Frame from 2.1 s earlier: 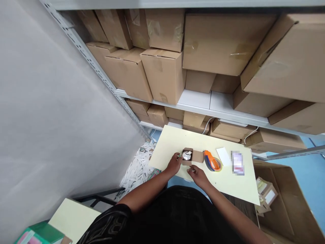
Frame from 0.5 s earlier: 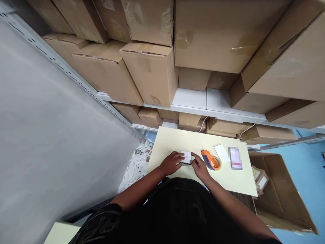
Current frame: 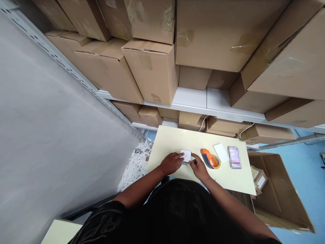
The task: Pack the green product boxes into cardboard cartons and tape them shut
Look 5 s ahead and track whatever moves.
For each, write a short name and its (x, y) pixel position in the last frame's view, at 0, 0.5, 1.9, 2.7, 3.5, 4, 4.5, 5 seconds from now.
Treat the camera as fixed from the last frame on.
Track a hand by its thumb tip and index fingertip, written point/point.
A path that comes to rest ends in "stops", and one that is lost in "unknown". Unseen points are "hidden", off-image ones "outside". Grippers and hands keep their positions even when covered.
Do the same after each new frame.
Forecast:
green product box with white top: (185, 157) (184, 155) (170, 132) stops
left hand: (182, 163)/(185, 161) (181, 162)/(181, 150) (169, 164)/(170, 163) (176, 171)/(177, 169) (172, 179)/(172, 179) (174, 223)/(172, 218) outside outside
right hand: (191, 161)/(190, 154) (186, 165)/(184, 155) (205, 165)/(209, 162) (208, 166)/(209, 162) (210, 164)/(208, 159) (193, 175)/(192, 171) outside/(151, 233) outside

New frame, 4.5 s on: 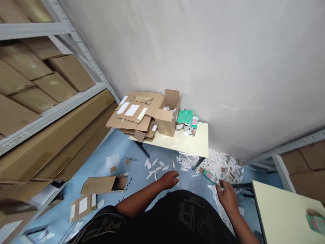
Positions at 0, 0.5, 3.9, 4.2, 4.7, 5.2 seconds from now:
small brown cardboard carton: (132, 110) (132, 110) outside outside outside outside
left hand: (178, 181)/(179, 178) (153, 159)/(154, 157) (324, 238)/outside (315, 235)/outside (324, 232)/outside outside
right hand: (217, 184)/(218, 182) (185, 157)/(185, 157) outside outside outside outside

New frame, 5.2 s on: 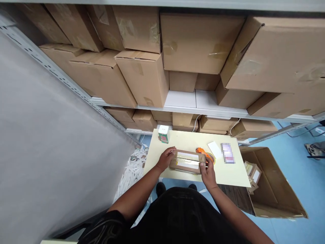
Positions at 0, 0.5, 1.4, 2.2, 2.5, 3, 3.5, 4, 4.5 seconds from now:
orange and blue tape dispenser: (205, 155) (205, 155) (214, 157) (194, 159) (193, 161) (190, 161) (190, 160) (190, 159) (194, 165)
small brown cardboard carton: (187, 161) (188, 160) (190, 161) (187, 166) (187, 166) (187, 166) (188, 166) (188, 166) (192, 170)
left hand: (173, 153)/(176, 149) (182, 160)/(186, 156) (185, 157)/(187, 158) (175, 151)/(177, 155) (163, 157)/(166, 158) (170, 152)/(171, 147) (177, 153)/(178, 148) (178, 154)/(178, 147) (181, 157)/(182, 152)
right hand: (202, 164)/(204, 156) (203, 161)/(205, 155) (218, 157)/(218, 164) (194, 155)/(203, 163) (193, 158)/(201, 165) (190, 156)/(198, 163) (189, 155)/(197, 162) (189, 154)/(198, 161) (192, 158)/(201, 165)

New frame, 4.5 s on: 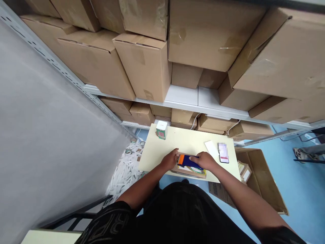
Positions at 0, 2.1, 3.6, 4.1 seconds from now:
orange and blue tape dispenser: (190, 163) hidden (214, 166) (216, 167)
left hand: (178, 154)/(179, 149) (181, 156)/(182, 155) (179, 158)/(177, 152) (178, 162)/(177, 155)

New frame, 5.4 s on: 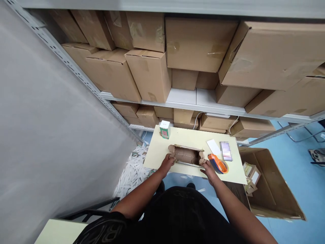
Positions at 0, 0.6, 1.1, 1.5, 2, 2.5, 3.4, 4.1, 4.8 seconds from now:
small brown cardboard carton: (186, 156) (186, 156) (186, 154) (187, 153) (187, 159) (182, 166) (158, 197) outside outside
left hand: (174, 158)/(174, 156) (174, 158)/(174, 153) (169, 159)/(170, 154) (175, 157)/(176, 152) (177, 170)/(176, 163) (167, 176)/(167, 170) (140, 238)/(145, 228) unknown
right hand: (202, 164)/(201, 162) (198, 160)/(200, 158) (205, 157)/(203, 157) (198, 154)/(197, 154) (199, 154)/(198, 155) (196, 160)/(195, 159) (164, 180)/(166, 177) outside outside

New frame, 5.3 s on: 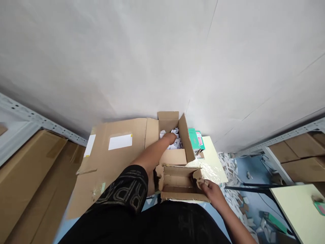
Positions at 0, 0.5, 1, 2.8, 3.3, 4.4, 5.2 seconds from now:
green product box with white top: (320, 207) (320, 207) (320, 207) (320, 207) outside outside outside
small brown cardboard carton: (181, 183) (179, 179) (188, 184) outside outside outside outside
crumpled packing paper: (175, 138) (180, 141) hidden outside outside hidden hidden
left hand: (177, 143)/(175, 141) (171, 138)/(175, 135) unknown
right hand: (201, 182)/(200, 187) (201, 179)/(202, 186) (206, 186)/(208, 193) outside outside outside outside

